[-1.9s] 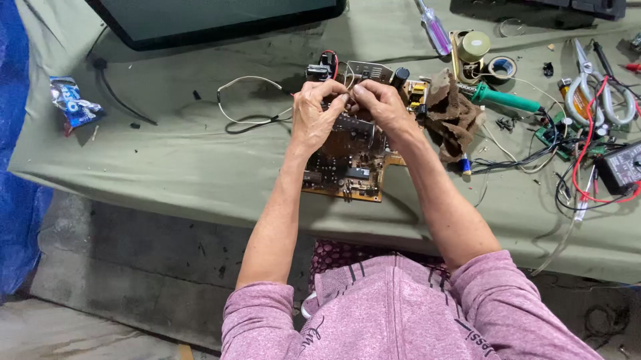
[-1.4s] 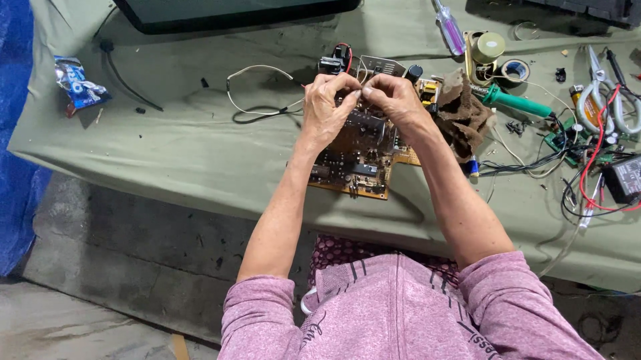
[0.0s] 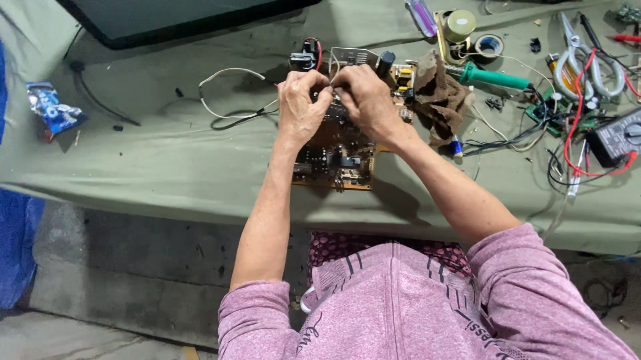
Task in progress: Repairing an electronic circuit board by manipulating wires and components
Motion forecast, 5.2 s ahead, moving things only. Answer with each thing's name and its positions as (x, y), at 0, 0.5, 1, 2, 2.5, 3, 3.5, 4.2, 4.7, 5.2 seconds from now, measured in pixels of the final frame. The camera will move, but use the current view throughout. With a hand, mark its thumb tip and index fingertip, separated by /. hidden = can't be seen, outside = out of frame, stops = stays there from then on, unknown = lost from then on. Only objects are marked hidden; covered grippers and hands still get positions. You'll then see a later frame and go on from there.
left hand: (329, 91)/(328, 89) (328, 93)/(329, 82) (329, 74)/(334, 79) (331, 83)/(329, 81) (328, 87)/(326, 82) (330, 88)/(328, 82) (330, 90)/(326, 84) stops
right hand: (339, 90)/(337, 86) (340, 84)/(340, 83) (343, 77)/(341, 82) (340, 82)/(340, 77) (338, 71)/(340, 75) (346, 82)/(341, 74) (338, 87)/(341, 81) (339, 88)/(336, 82) (328, 87)/(339, 81) (334, 82)/(337, 82)

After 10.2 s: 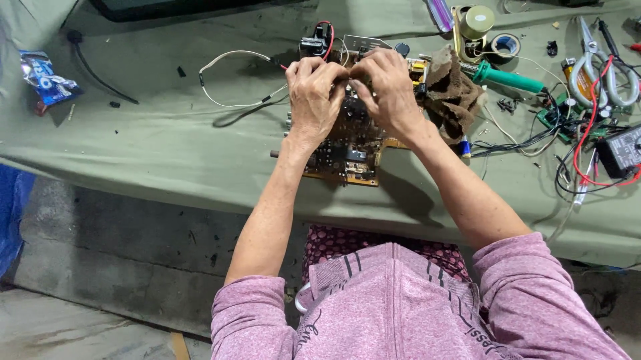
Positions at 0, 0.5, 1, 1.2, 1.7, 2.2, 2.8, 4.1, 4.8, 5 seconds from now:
left hand: (340, 83)/(346, 75) (347, 83)/(347, 80) (355, 83)/(348, 77) (350, 84)/(347, 80) (344, 82)/(347, 76) (345, 84)/(346, 78) (342, 83)/(346, 77) (342, 81)/(345, 80) stops

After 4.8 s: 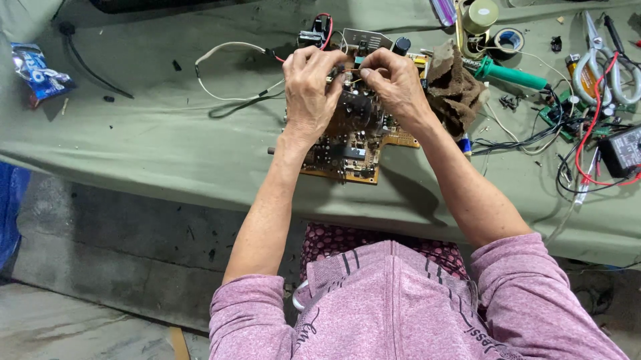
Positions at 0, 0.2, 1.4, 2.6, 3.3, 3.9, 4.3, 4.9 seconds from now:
looped white cable with black tape and red lead: (196, 67) (196, 78) (195, 82) (200, 77) (232, 99) (227, 95) (233, 99) (231, 98)
left hand: (343, 75)/(346, 61) (345, 72)/(347, 69) (292, 86)/(292, 79) (332, 75)/(330, 71) (348, 70)/(346, 69) (347, 76)/(349, 74) (349, 81)/(347, 78) (350, 80)/(349, 78)
right hand: (364, 71)/(360, 72) (362, 73)/(358, 71) (397, 101)/(390, 97) (345, 73)/(347, 65) (361, 72)/(362, 66) (356, 73)/(353, 69) (358, 82)/(356, 75) (364, 79)/(358, 71)

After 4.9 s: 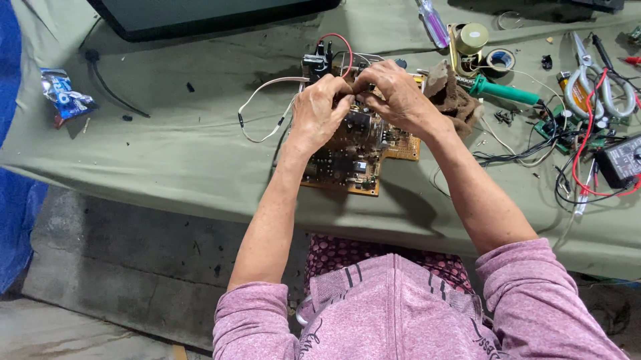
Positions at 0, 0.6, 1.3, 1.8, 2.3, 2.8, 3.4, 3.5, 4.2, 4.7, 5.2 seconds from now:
looped white cable with black tape and red lead: (240, 115) (241, 124) (226, 106) (226, 108) (220, 102) (218, 99) (217, 99) (218, 99) (219, 100) stops
right hand: (363, 96)/(357, 89) (358, 92)/(357, 85) (354, 86)/(354, 79) (352, 91)/(352, 87) (353, 97)/(352, 91) (355, 97)/(355, 91) (351, 93)/(350, 91) (358, 91)/(353, 88) (353, 95)/(351, 89) (351, 86)/(352, 91) (354, 98)/(353, 95)

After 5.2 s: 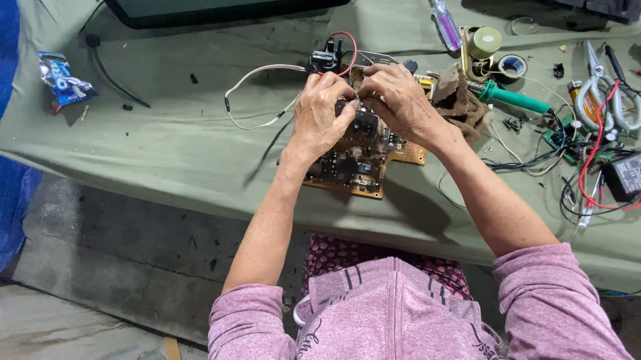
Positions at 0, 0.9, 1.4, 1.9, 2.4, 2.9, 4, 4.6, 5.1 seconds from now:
right hand: (364, 99)/(363, 96) (375, 94)/(369, 91) (371, 93)/(368, 89) (372, 92)/(369, 88) (372, 98)/(370, 91) (374, 98)/(369, 93) (372, 99)/(367, 95) (372, 95)/(369, 89) (369, 86)/(367, 86)

